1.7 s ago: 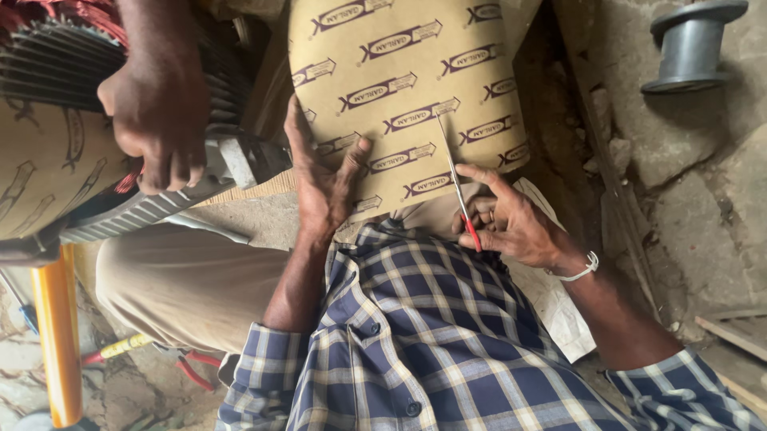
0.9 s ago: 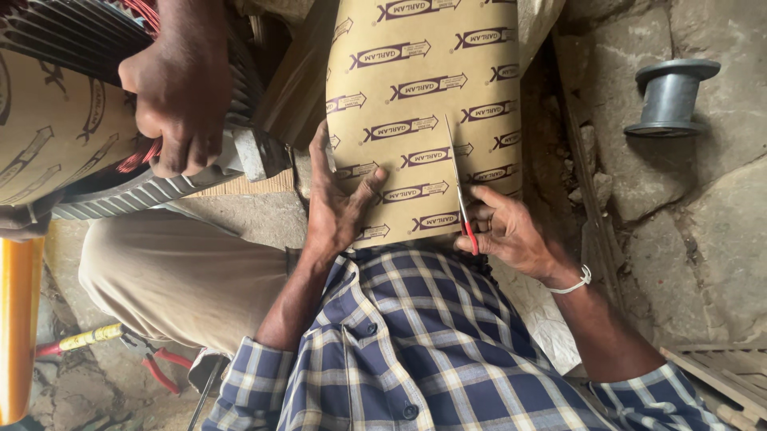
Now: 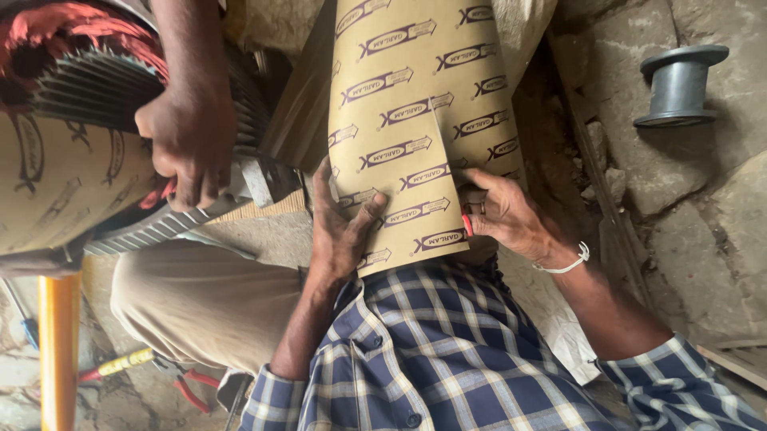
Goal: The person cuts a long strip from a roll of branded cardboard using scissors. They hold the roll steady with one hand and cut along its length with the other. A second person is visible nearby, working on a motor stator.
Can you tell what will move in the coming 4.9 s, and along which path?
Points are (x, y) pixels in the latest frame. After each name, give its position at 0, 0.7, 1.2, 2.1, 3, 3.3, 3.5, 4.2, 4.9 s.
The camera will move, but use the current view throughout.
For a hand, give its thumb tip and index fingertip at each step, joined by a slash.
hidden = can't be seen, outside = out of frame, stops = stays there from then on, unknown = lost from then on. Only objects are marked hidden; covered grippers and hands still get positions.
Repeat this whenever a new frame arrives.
red-handled scissors: (463, 208) (470, 194) (473, 205) (474, 220) (463, 190) (456, 168) (450, 161) (469, 175) (454, 169)
roll of printed tan cardboard: (467, 96) (484, 90) (466, 107) (467, 117) (469, 95) (466, 83) (462, 82) (462, 99) (452, 111)
long curled strip of printed tan cardboard: (395, 180) (416, 201) (425, 235) (419, 248) (418, 239) (418, 234) (411, 232) (435, 272) (435, 264)
left hand: (384, 195)/(338, 155) (373, 185)/(350, 158) (369, 188)/(362, 156) (367, 160)/(319, 133) (373, 161)/(333, 138) (370, 161)/(332, 141) (368, 162)/(334, 144) (342, 181)/(332, 158) (344, 161)/(295, 136)
right hand: (466, 226)/(448, 184) (484, 244)/(478, 190) (493, 268)/(484, 218) (490, 255)/(468, 209) (480, 228)/(458, 184) (475, 208)/(453, 165) (472, 200)/(449, 159) (497, 232)/(478, 190) (472, 224)/(451, 191)

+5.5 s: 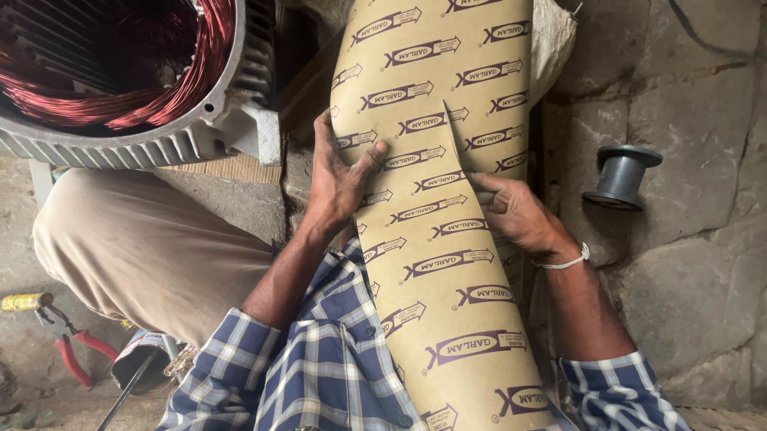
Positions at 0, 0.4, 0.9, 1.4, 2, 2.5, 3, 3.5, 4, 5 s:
red-handled scissors: (461, 162) (462, 147) (454, 123) (445, 92) (444, 63) (442, 37) (431, 32) (424, 43) (530, 23) (537, 102)
roll of printed tan cardboard: (497, 126) (505, 119) (489, 103) (481, 82) (484, 58) (489, 182) (483, 171) (508, 154) (446, 123) (446, 123)
long curled strip of printed tan cardboard: (437, 263) (431, 252) (423, 243) (421, 226) (418, 213) (417, 213) (412, 209) (403, 186) (408, 136) (451, 21)
left hand: (386, 144)/(341, 107) (388, 148)/(328, 93) (385, 148)/(328, 94) (385, 147)/(330, 92) (389, 152)/(339, 97) (389, 155)/(343, 101) (384, 154)/(336, 103) (385, 165)/(351, 114) (339, 37)/outside (428, 39)/outside
right hand: (471, 214)/(454, 178) (472, 206)/(458, 165) (463, 191)/(448, 152) (456, 155)/(446, 115) (454, 123)/(446, 84) (451, 103)/(436, 64) (449, 99)/(443, 57) (435, 77)/(430, 45) (505, 73)/(497, 40) (505, 125)/(497, 102)

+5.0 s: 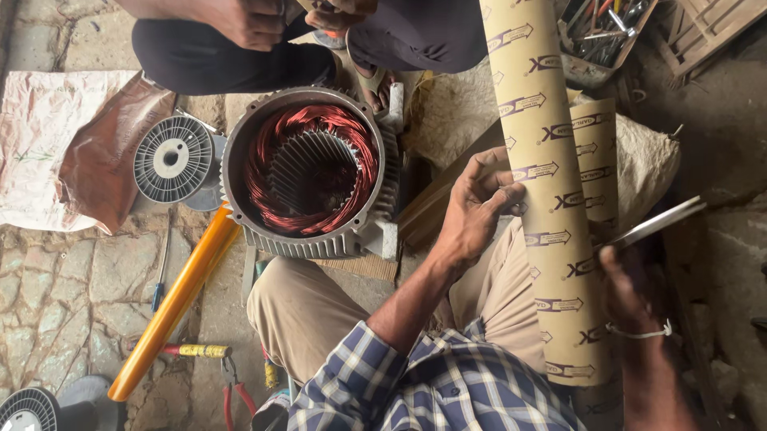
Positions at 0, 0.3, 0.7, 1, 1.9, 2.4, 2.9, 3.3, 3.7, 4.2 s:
red-handled scissors: (641, 231) (649, 237) (669, 248) (663, 239) (629, 214) (567, 218) (377, 269) (380, 256) (404, 240) hidden
long curled strip of printed tan cardboard: (545, 168) (532, 178) (640, 185) (620, 179) (613, 172) (502, 200) (225, 249) (224, 231) (209, 309) (195, 331)
left hand: (520, 186)/(514, 152) (504, 215)/(501, 184) (520, 265)/(520, 257) (525, 268)/(525, 259) (286, 303)/(266, 305) (315, 275)/(349, 248) (317, 336)/(323, 283) (363, 327)/(353, 310) (332, 315)/(329, 304) (288, 310)/(291, 303)
right hand: (606, 249)/(598, 228) (602, 245)/(592, 228) (651, 234)/(621, 211) (643, 232)/(617, 217) (600, 212)/(583, 206) (516, 231)/(509, 214) (352, 317)/(331, 305) (370, 279)/(356, 263) (386, 243)/(388, 239) (618, 201)/(617, 200)

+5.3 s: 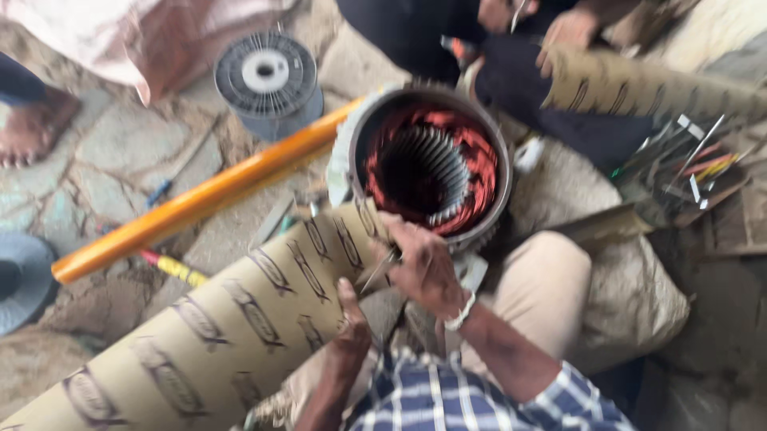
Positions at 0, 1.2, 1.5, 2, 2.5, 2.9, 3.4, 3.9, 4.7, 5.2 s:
red-handled scissors: (383, 263) (360, 234) (354, 227) (402, 186) (391, 250) (375, 299) (364, 292) (369, 298) (374, 285) (378, 286)
long curled strip of printed tan cardboard: (192, 353) (193, 300) (191, 314) (201, 290) (173, 283) (190, 271) (189, 279) (208, 268) (203, 268) (212, 284)
left hand: (354, 305)/(341, 283) (327, 280)/(324, 266) (331, 283)/(319, 272) (303, 295)/(294, 278) (289, 281)/(298, 249) (297, 251)/(297, 250) (306, 255)/(306, 253) (311, 263)/(309, 251) (317, 252)/(316, 247) (333, 273)/(333, 272)
right hand: (371, 242)/(373, 215) (366, 217)/(380, 210) (337, 226)/(351, 210) (358, 208)/(365, 205) (400, 283)/(392, 255) (380, 357)/(366, 312) (370, 341)/(358, 299) (373, 339)/(358, 294) (379, 335)/(366, 295) (378, 326)/(365, 288)

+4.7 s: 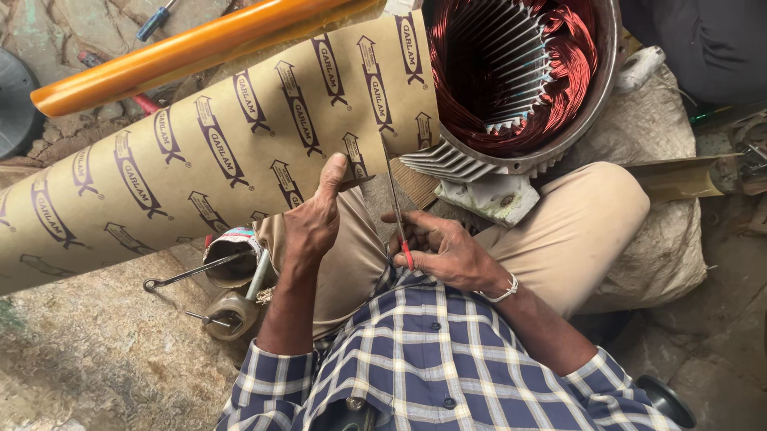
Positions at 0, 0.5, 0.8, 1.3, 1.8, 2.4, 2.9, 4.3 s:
red-handled scissors: (397, 207) (402, 209) (401, 203) (457, 141) outside (531, 121) (433, 136) (442, 152)
long curled strip of printed tan cardboard: (198, 162) (209, 182) (215, 182) (218, 100) outside (225, 118) (164, 96) (219, 228)
left hand: (336, 161)/(334, 154) (353, 188)/(351, 186) (354, 191)/(362, 194) (409, 136)/(411, 142) (511, 23)/(514, 38) (400, 168)/(403, 172) (354, 171)/(358, 172) (387, 175)/(380, 163)
right hand: (397, 263)/(386, 217) (398, 254)/(386, 210) (397, 249)/(387, 209) (440, 172)/(430, 130) (536, 41)/(533, 14) (482, 118)/(473, 104) (402, 128)/(407, 124) (421, 136)/(436, 133)

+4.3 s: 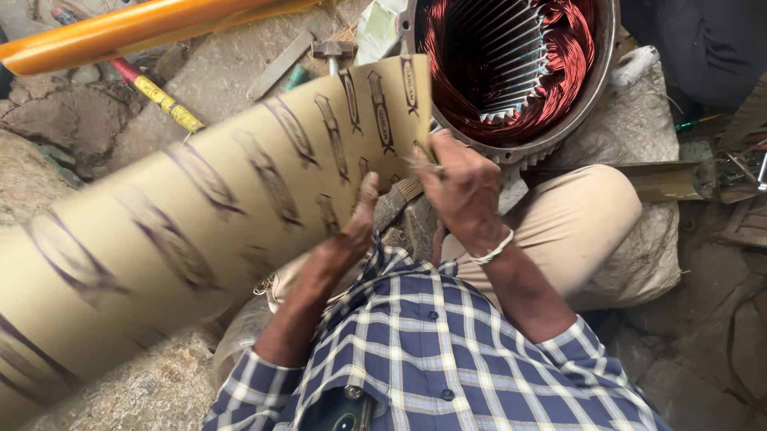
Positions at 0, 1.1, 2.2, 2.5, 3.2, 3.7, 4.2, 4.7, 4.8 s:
red-handled scissors: (434, 168) (409, 235) (397, 228) (397, 227) (403, 221) (400, 216) (405, 203) (396, 186) (389, 183)
long curled strip of printed tan cardboard: (192, 227) (191, 177) (200, 184) (201, 182) (207, 189) (197, 190) (190, 190) (181, 205) (174, 211)
left hand: (376, 186)/(369, 173) (335, 168)/(332, 168) (347, 180)/(350, 177) (347, 179)/(353, 175) (365, 194)/(365, 198) (364, 198)/(374, 201) (367, 203)/(374, 199) (360, 226)/(362, 223) (355, 225)/(359, 224)
right hand: (414, 150)/(429, 148) (404, 293)/(396, 239) (395, 284)/(385, 229) (395, 282)/(386, 228) (397, 274)/(389, 220) (393, 270)/(387, 218) (395, 253)/(389, 204) (387, 236)/(381, 187) (384, 232)/(379, 184)

